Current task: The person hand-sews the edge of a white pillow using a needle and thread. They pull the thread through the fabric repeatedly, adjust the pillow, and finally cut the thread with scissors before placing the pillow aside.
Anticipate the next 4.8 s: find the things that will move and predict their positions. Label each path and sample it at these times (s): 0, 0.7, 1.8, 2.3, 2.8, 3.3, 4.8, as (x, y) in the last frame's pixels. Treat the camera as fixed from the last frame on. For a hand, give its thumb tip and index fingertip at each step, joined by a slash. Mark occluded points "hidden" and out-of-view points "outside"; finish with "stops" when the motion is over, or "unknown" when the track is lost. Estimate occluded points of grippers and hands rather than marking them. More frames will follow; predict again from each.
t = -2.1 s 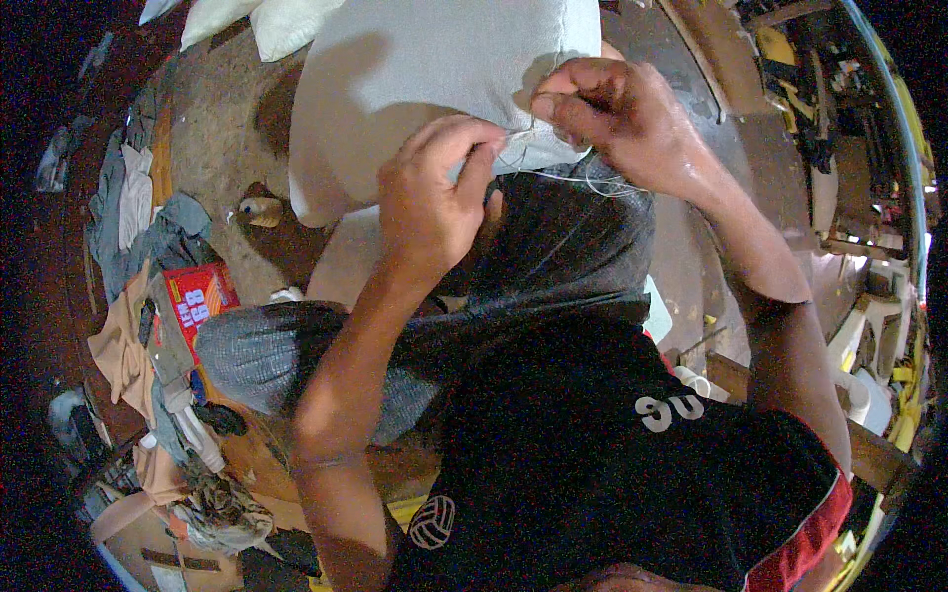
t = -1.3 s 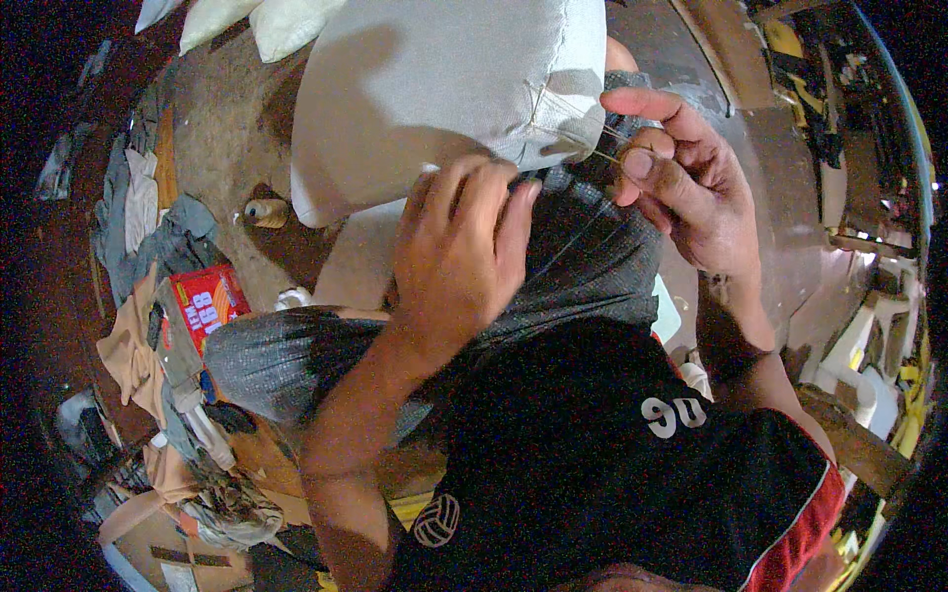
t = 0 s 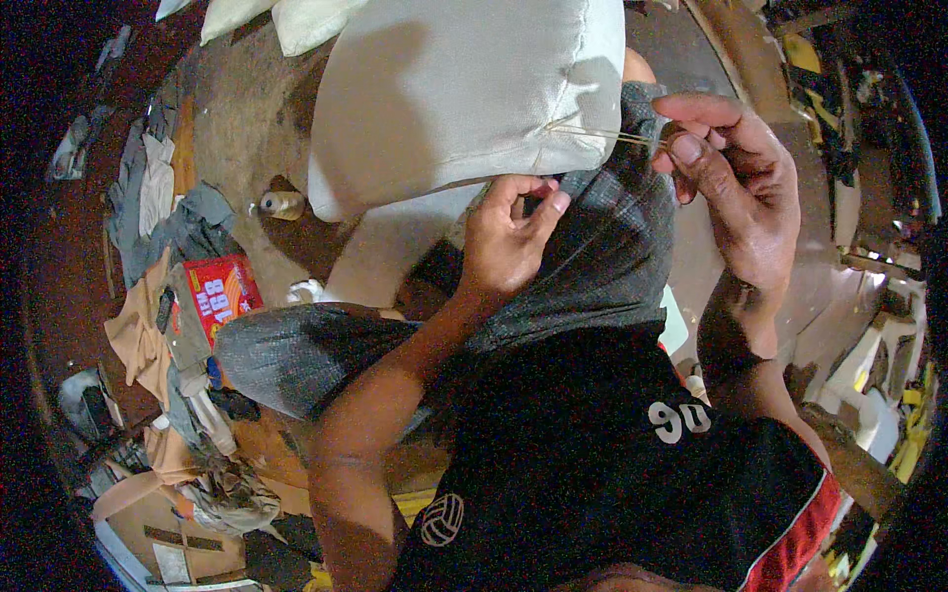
white fabric pillow: (467, 86) (467, 86) (460, 93) (457, 88) (466, 81) (442, 48) (460, 82)
red-handled scissors: hidden hidden hidden hidden hidden (621, 210) (626, 244)
needle and thread: (615, 136) (539, 198) (555, 186) (544, 214) (544, 178) hidden (483, 200)
left hand: (563, 196)/(545, 186) (519, 246)/(526, 230) (565, 169)/(514, 218) (553, 175)/(543, 197) (516, 188)/(532, 183) (388, 224)/(396, 216) (467, 234)/(475, 218)
right hand: (677, 142)/(654, 108) (664, 146)/(647, 123) (569, 234)/(556, 217) (551, 260)/(541, 247) (555, 159)/(578, 84) (665, 164)/(669, 158) (645, 296)/(623, 260)

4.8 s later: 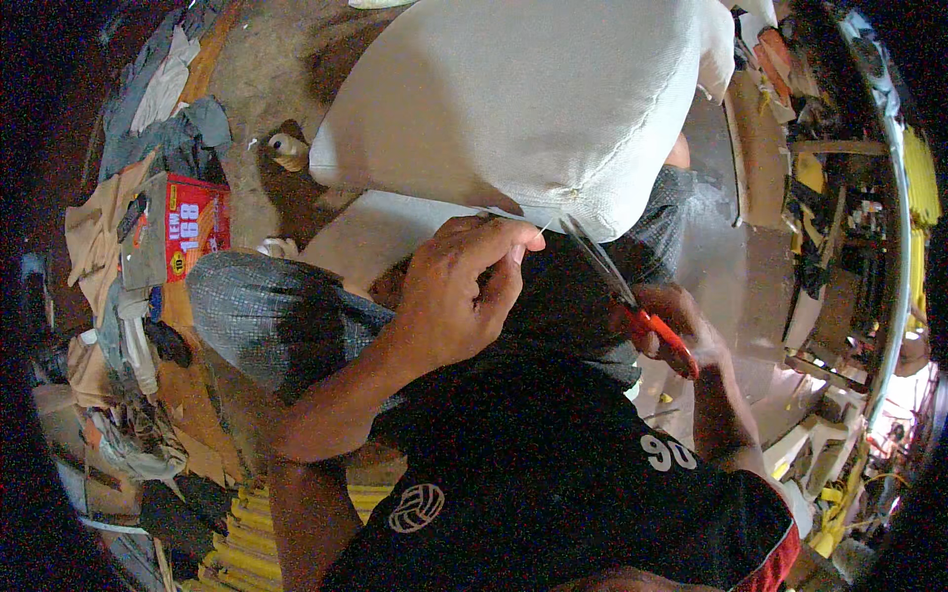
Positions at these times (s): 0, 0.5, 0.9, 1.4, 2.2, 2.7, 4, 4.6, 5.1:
white fabric pillow: (526, 96) (526, 96) (526, 96) (526, 96) (526, 96) (526, 96) outside (383, 48) (404, 57)
left hand: (519, 252)/(531, 240) (520, 254)/(532, 247) (514, 259)/(528, 246) (515, 258)/(529, 248) (466, 251)/(461, 239) (375, 158)/(355, 155) (186, 64)/(156, 63) (302, 60)/(297, 41) (269, 56)/(269, 70)
right hand: (635, 349)/(621, 313) (629, 344)/(619, 314) (622, 329)/(618, 307) (617, 334)/(626, 309) (644, 218)/(649, 218) (675, 189)/(678, 190) (616, 32)/(595, 41) (537, 59)/(548, 43) (437, 109)/(458, 80)

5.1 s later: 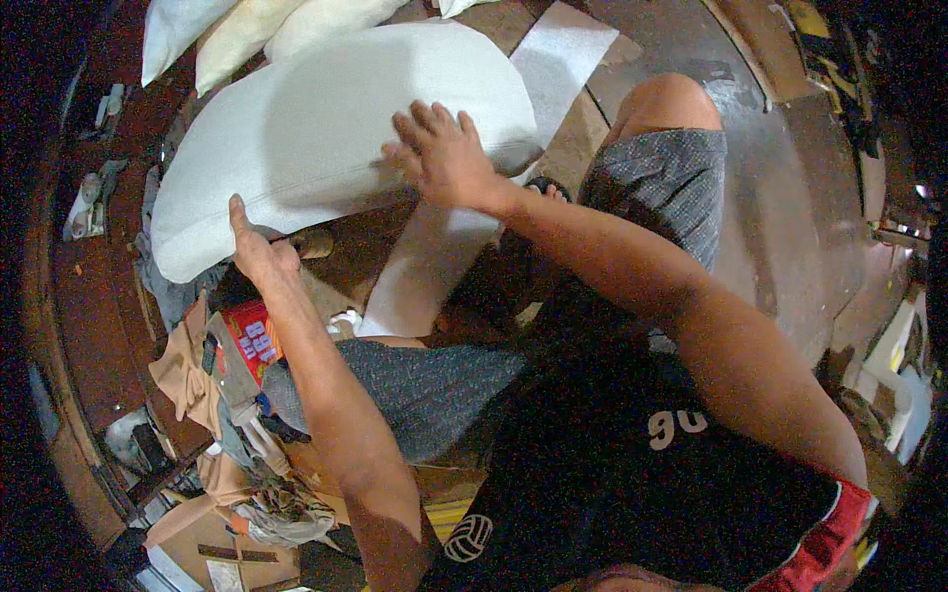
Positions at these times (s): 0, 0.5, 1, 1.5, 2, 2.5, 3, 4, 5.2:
white fabric pillow: (341, 133) (328, 133) (257, 165) (276, 146) (265, 143) (263, 144) (287, 130) (244, 81) (226, 89)
left hand: (235, 200)/(247, 202) (218, 203)/(210, 206) (153, 184)/(131, 212) (163, 120)/(116, 159) (156, 123)/(114, 155) (151, 132)/(112, 163) (167, 128)/(134, 150) (322, 198)/(109, 125) (274, 202)/(154, 158)
right hand: (394, 164)/(401, 123) (501, 89)/(508, 93) (494, 198)/(497, 185) (474, 219)/(484, 220) (455, 196)/(460, 182) (400, 147)/(382, 118) (451, 140)/(452, 130) unknown

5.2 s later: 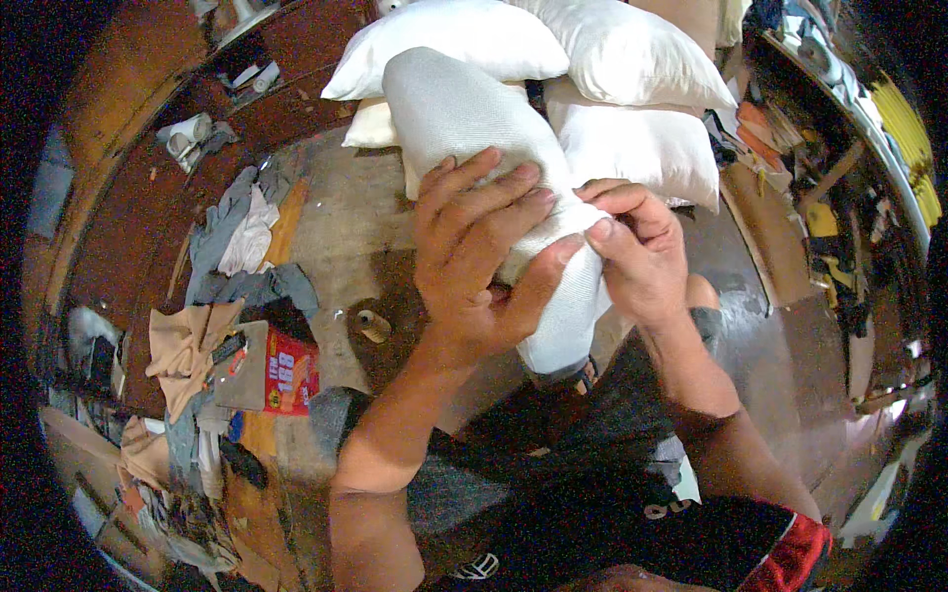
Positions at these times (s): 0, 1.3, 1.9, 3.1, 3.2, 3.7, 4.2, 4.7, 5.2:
white fabric pillow: (511, 185) (443, 236) (382, 306) (402, 308) (403, 309) (381, 313) (392, 293) (395, 298) (398, 287)
left hand: (554, 252)/(541, 197) (322, 156)/(362, 135) (269, 240)/(270, 223) (279, 392)/(247, 359) (281, 394)/(249, 361) (293, 403)/(257, 368) (286, 416)/(243, 374) (269, 213)/(270, 178) (289, 205)/(311, 168)
right hand: (585, 230)/(590, 213) (506, 247)/(499, 202) (370, 283)/(362, 231) (388, 260)/(422, 233) (365, 257)/(405, 220) (497, 246)/(500, 242) (382, 222)/(411, 179) (493, 234)/(491, 222) (339, 247)/(329, 187)

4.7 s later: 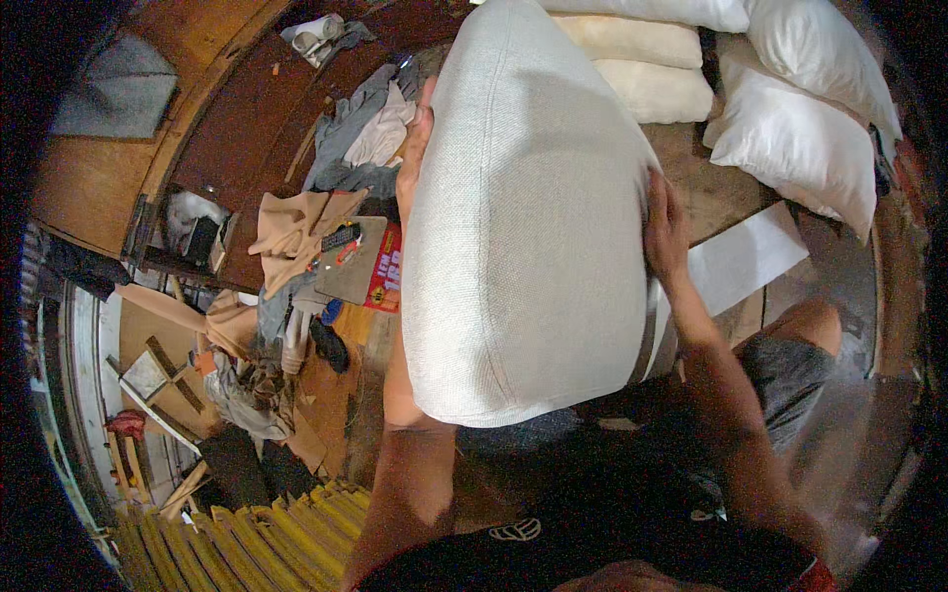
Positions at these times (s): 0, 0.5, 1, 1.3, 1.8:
white fabric pillow: (533, 229) (542, 225) (633, 195) (708, 218) (780, 219)
left hand: (396, 115)/(402, 76) (423, 108)/(455, 70) (545, 250)/(580, 105) (645, 294)/(677, 119) (774, 272)/(765, 145)
right hand: (653, 186)/(652, 170) (479, 167)/(475, 94) (701, 101)/(688, 83) (753, 200)/(744, 262) (879, 199)/(871, 182)

